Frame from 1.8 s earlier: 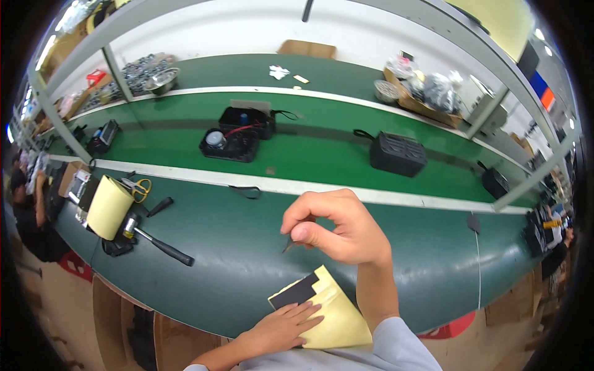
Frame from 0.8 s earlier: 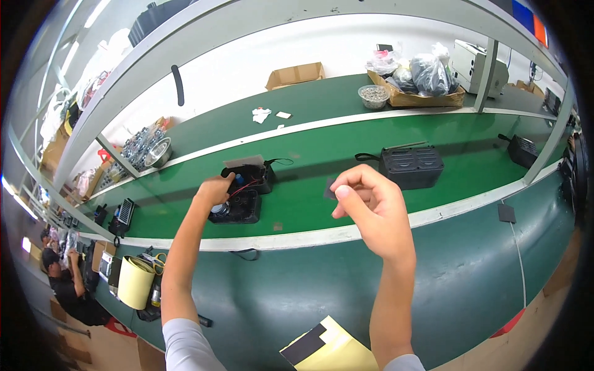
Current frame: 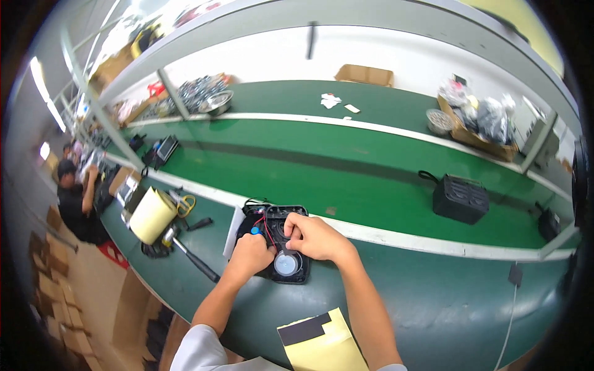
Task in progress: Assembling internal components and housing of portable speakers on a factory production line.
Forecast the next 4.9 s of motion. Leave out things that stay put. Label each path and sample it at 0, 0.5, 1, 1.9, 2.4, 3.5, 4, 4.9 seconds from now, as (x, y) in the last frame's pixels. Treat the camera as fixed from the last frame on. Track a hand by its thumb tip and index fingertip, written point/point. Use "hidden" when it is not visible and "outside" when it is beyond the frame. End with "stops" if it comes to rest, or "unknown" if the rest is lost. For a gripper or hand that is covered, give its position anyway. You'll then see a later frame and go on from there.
black portable speaker housing: (271, 241) (264, 241) (261, 243) (269, 241) (280, 235) (286, 232) (281, 231) (271, 233)
left hand: (274, 246)/(260, 249) (275, 248)/(264, 254) (306, 281)/(309, 236) (231, 258)/(225, 240) (241, 229)/(242, 224) (249, 222)/(251, 197) (241, 229)/(255, 213) (251, 229)/(263, 224)
right hand: (291, 243)/(293, 234) (287, 253)/(293, 236) (316, 222)/(326, 214) (288, 211)/(284, 207) (292, 207)/(293, 197) (305, 200)/(301, 191) (293, 205)/(293, 194) (272, 213)/(274, 201)

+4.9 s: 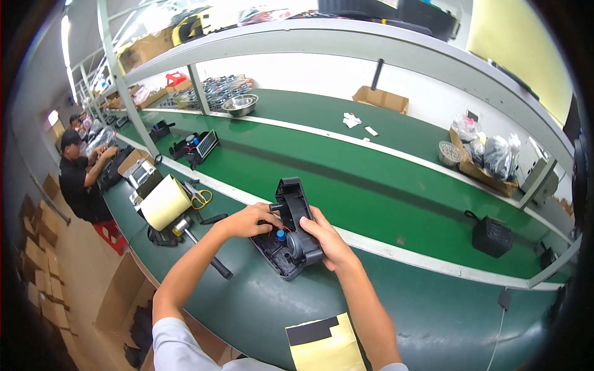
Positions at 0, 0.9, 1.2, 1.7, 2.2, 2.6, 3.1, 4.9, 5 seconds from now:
black portable speaker housing: (290, 237) (281, 241) (288, 238) (298, 237) (292, 241) (287, 245) (276, 241) stops
left hand: (269, 230)/(282, 227) (259, 219)/(264, 216) (265, 228)/(271, 222) (278, 232)/(282, 214) (283, 243)/(279, 247) (277, 234)/(275, 237) (261, 233)/(259, 227) (257, 237)/(253, 236) (256, 237)/(253, 236)
right hand: (300, 216)/(299, 206) (279, 240)/(288, 209) (294, 223)/(300, 203) (317, 219)/(320, 208) (292, 227)/(303, 207) (287, 235)/(299, 211) (275, 247)/(280, 214) (272, 239)/(269, 215) (271, 240)/(268, 216)

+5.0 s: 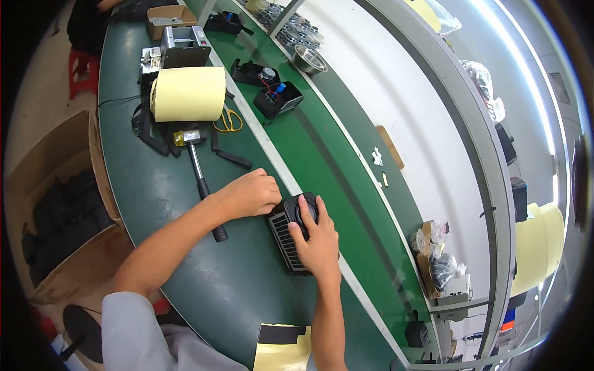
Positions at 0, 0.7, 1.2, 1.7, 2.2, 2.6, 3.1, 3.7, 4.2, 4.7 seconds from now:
black portable speaker housing: (295, 232) (303, 236) (305, 255) (322, 279) (322, 268) (321, 277) (330, 284) (340, 291) (338, 285) (340, 280)
left hand: (271, 209)/(269, 206) (305, 197)/(293, 194) (282, 224)/(275, 205) (284, 287)/(298, 240) (300, 256)/(297, 232) (303, 277)/(309, 237) (298, 292)/(324, 256) (294, 291)/(327, 256) (288, 289)/(309, 238) (290, 289)/(305, 244)
right hand: (291, 226)/(302, 200) (325, 235)/(341, 225) (314, 260)/(325, 246) (304, 271)/(327, 252) (324, 241)/(324, 246) (327, 252)/(327, 250) (323, 268)/(329, 257) (336, 279)/(340, 261) (336, 281)/(341, 262) (349, 279)/(343, 260)

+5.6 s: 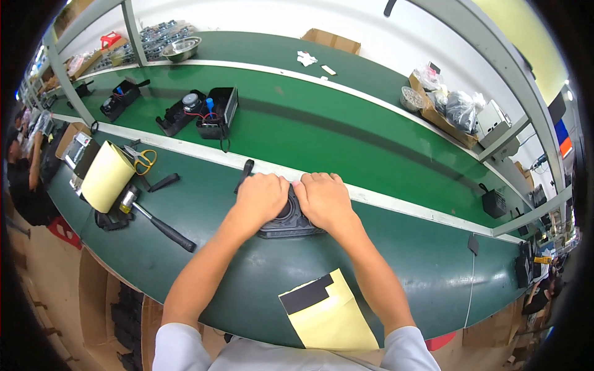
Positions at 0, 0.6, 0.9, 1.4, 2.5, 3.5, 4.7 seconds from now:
black portable speaker housing: (290, 211) (303, 218) (307, 223) (319, 188) (404, 154) stops
yellow backing sheet with black pads: (327, 314) (327, 314) (327, 314) (347, 300) (332, 314) (330, 292) (332, 299)
small black foam pad: hidden hidden hidden hidden (314, 266) (242, 90) (246, 105)
left hand: (284, 179)/(272, 188) (282, 188)/(273, 204) (277, 187)/(268, 202) (342, 324)/(353, 308) (301, 294)/(305, 284) (303, 294)/(320, 282) (307, 295)/(317, 287)
right hand: (299, 182)/(307, 186) (297, 198)/(310, 188) (297, 225)/(288, 183) (337, 192)/(316, 156) (319, 273)/(315, 258) (235, 90)/(240, 83) (272, 102)/(251, 106)

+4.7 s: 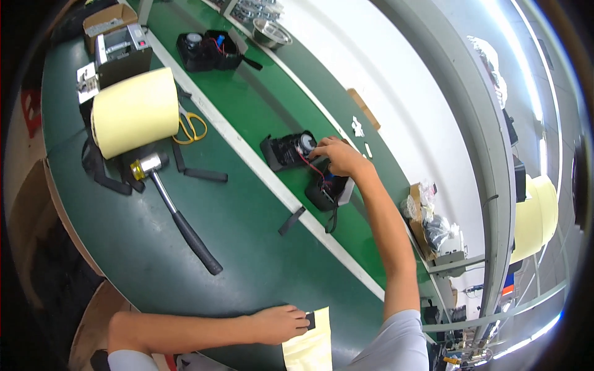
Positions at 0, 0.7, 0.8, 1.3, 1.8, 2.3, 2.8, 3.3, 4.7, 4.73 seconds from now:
black portable speaker housing: (309, 167) (315, 181) (322, 184) (369, 272) (363, 311) (367, 314) (347, 305) (353, 306) (346, 306) (345, 305)
left hand: (290, 335)/(303, 331) (287, 319)/(300, 300) (287, 319)/(302, 300) (280, 314)/(299, 293) (281, 304)/(295, 286) (355, 279)/(359, 271) (363, 274)/(353, 267) stops
right hand: (333, 159)/(313, 149) (323, 173)/(322, 168) (325, 181)/(327, 174) (369, 262)/(379, 262) (362, 308)/(370, 307) (396, 303)/(387, 307) (376, 300)/(370, 302) (362, 316)/(367, 309) (365, 300)/(378, 298) (366, 299)/(377, 298)

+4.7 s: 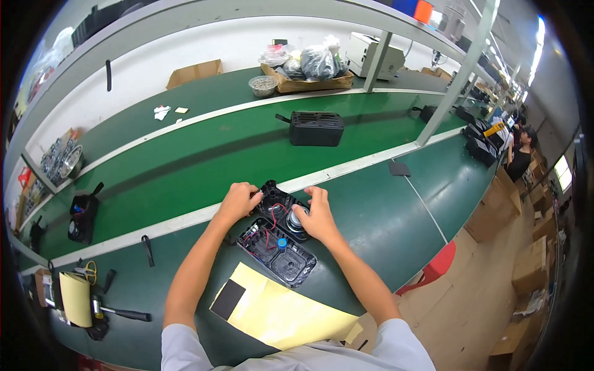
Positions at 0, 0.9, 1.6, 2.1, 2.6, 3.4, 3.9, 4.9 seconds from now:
left hand: (261, 196)/(256, 193) (250, 211)/(246, 194) (256, 232)/(265, 234) (251, 224)/(256, 216) (251, 250)/(255, 222) (251, 248)/(258, 222) (251, 247)/(253, 220) (243, 241)/(242, 235)
right hand: (294, 207)/(308, 190) (294, 187)/(286, 179) (281, 245)/(299, 212) (280, 251)/(289, 216) (276, 261)/(280, 222) (275, 260)/(278, 222) (279, 262)/(279, 221) (281, 267)/(279, 224)

